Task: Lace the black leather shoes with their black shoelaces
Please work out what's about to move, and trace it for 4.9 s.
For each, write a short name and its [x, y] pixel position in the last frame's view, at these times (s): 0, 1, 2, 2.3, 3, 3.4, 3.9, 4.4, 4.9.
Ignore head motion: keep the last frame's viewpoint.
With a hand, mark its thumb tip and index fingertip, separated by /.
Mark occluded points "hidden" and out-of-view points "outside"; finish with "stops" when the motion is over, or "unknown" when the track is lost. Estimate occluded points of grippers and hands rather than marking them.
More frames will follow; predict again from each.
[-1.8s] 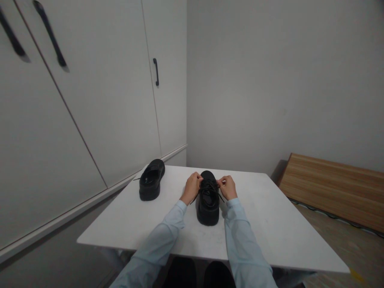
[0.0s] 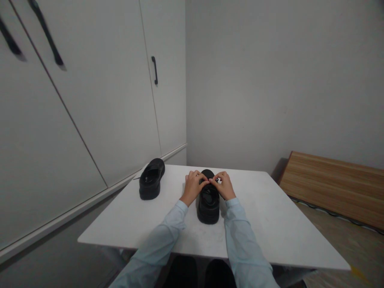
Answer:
left hand: [207, 180]/[207, 181] [208, 182]/[208, 181] [200, 181]/[199, 183] [201, 182]/[197, 184] [201, 182]/[197, 185] [204, 180]/[203, 177] [208, 187]/[204, 185] [207, 183]/[205, 184] [210, 184]/[208, 180]
right hand: [210, 178]/[212, 181] [213, 177]/[214, 179] [215, 181]/[220, 184] [216, 182]/[221, 186] unknown

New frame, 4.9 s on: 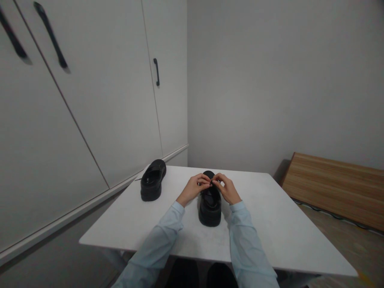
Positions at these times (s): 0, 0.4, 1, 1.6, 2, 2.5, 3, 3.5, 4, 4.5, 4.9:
left hand: [212, 186]/[210, 181] [213, 189]/[209, 181] [210, 186]/[209, 185] [211, 183]/[210, 181] [206, 178]/[206, 179] [193, 172]/[194, 174] [188, 173]/[189, 177] [198, 168]/[198, 172] [196, 167]/[195, 171] [195, 168]/[195, 172] [205, 180]/[205, 180]
right hand: [213, 181]/[212, 182] [212, 179]/[212, 181] [212, 179]/[213, 181] [216, 177]/[217, 179] [218, 176]/[219, 178] [228, 176]/[229, 180] [228, 176]/[228, 180] [227, 170]/[227, 177] [231, 171]/[231, 178] [230, 172]/[231, 179] [220, 176]/[223, 176]

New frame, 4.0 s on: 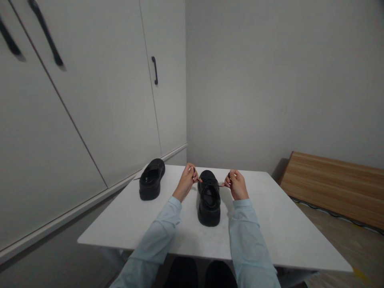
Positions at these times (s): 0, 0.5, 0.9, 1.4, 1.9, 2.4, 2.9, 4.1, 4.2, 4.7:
left hand: [195, 165]/[195, 169] [194, 167]/[194, 171] [205, 179]/[204, 179] [208, 188]/[205, 183] [207, 186]/[204, 185] [207, 185]/[205, 187] [208, 185]/[204, 186] [200, 182]/[204, 180] [203, 181]/[205, 179] [207, 178]/[207, 178]
right hand: [230, 169]/[230, 176] [230, 170]/[231, 177] [220, 175]/[222, 175] [213, 189]/[217, 187] [211, 185]/[217, 187] [212, 185]/[216, 191] [215, 185]/[209, 186] [213, 181]/[209, 180] stops

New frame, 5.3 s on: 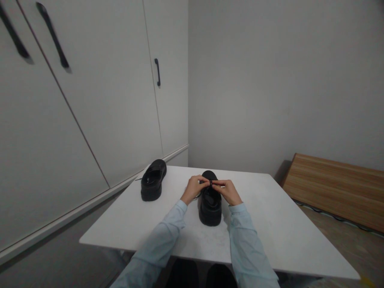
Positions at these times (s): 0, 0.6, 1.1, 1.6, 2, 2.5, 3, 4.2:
left hand: [210, 183]/[210, 183] [210, 184]/[209, 185] [211, 183]/[211, 184] [209, 182]/[209, 183] [206, 184]/[207, 184] [208, 184]/[206, 185] [209, 181]/[206, 184] [203, 185]/[201, 187]
right hand: [212, 186]/[210, 182] [212, 185]/[210, 182] [213, 184]/[213, 184] [214, 184]/[214, 184] [216, 184]/[216, 185] [215, 184]/[216, 186] [215, 181]/[218, 184] [219, 183]/[220, 186]

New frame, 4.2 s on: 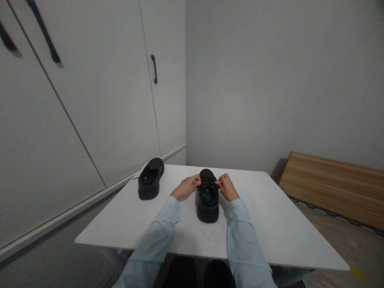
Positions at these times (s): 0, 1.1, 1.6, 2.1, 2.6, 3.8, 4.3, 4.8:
black leather shoe: [208, 198] [208, 198] [208, 198] [207, 195] [217, 193] [254, 185] stops
black shoelace: [208, 182] [208, 182] [208, 182] [208, 182] [221, 177] [258, 174] stops
left hand: [201, 183]/[199, 185] [196, 181]/[199, 178] [195, 182]/[199, 180] [194, 182]/[198, 182] [194, 183]/[198, 183] [194, 184]/[198, 184] [175, 187]/[175, 178] [153, 191]/[157, 174]
right hand: [216, 181]/[218, 184] [224, 170]/[222, 170] [200, 199]/[202, 196] [200, 204]/[201, 204] [215, 193]/[217, 191] [254, 188]/[256, 182] [208, 193]/[208, 191] [206, 193]/[208, 197]

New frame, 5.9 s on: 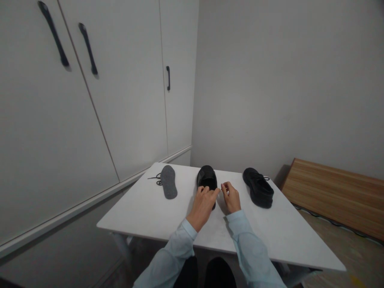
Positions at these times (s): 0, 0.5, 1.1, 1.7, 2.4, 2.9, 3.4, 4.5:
black leather shoe: [206, 186] [212, 189] [216, 192] [215, 194] [217, 195] stops
black shoelace: [158, 179] [158, 179] [158, 179] [158, 179] [158, 179] [158, 179] [158, 179] [173, 176]
gray insole: [169, 182] [169, 182] [169, 182] [169, 180] [180, 175] [199, 189] [198, 192] [198, 193]
left hand: [215, 197]/[220, 193] [220, 200]/[227, 191] [226, 207]/[227, 194] [174, 193]/[178, 191] [179, 183]/[185, 175] [199, 207]/[204, 210] [198, 212]/[204, 205] [179, 183]/[181, 181]
right hand: [222, 185]/[221, 188] [221, 186]/[224, 181] [225, 190]/[225, 180] [225, 190]/[226, 179] [228, 189]/[228, 181] stops

